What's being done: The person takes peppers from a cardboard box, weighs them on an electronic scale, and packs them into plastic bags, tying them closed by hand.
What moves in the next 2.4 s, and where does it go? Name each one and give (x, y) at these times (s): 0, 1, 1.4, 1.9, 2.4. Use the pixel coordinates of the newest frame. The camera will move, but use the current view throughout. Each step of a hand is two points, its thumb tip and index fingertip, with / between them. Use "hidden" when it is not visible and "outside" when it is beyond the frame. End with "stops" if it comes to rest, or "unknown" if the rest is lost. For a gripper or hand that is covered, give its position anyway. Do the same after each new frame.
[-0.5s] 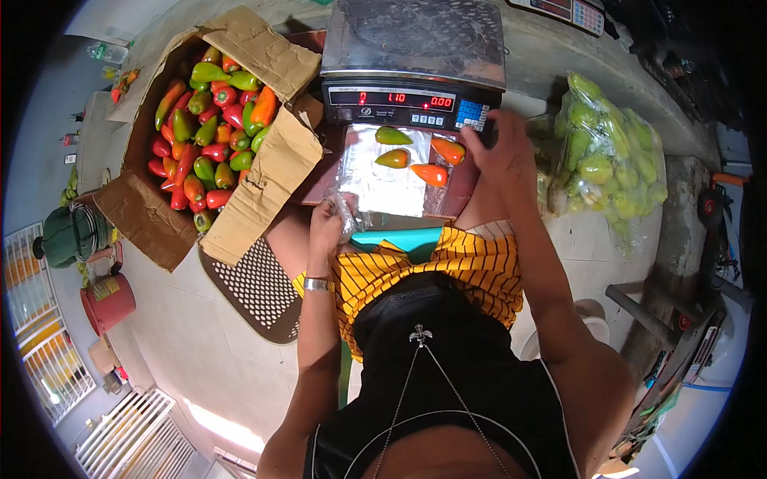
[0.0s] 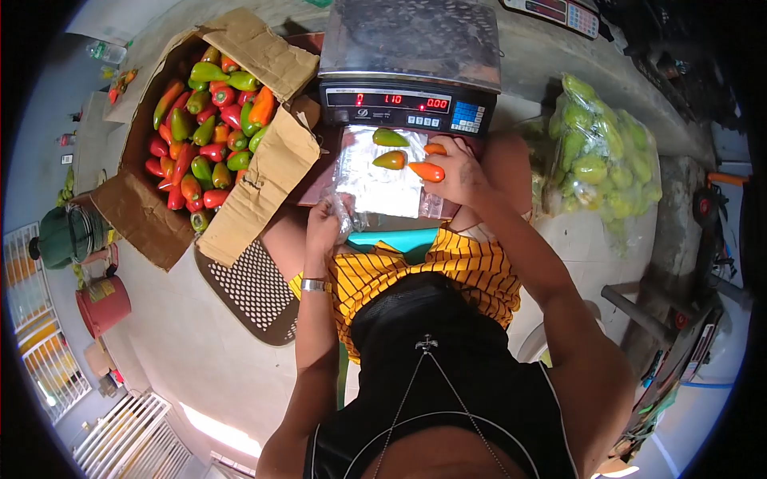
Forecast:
orange pepper: (428, 171) (406, 32) stops
red-orange pepper: (439, 148) (426, 58) (418, 21) (427, 26) (427, 26)
right hand: (429, 186)/(426, 163) (398, 44)/(407, 23) (398, 58)/(412, 26) (394, 171)/(371, 147) (392, 179)/(377, 162)

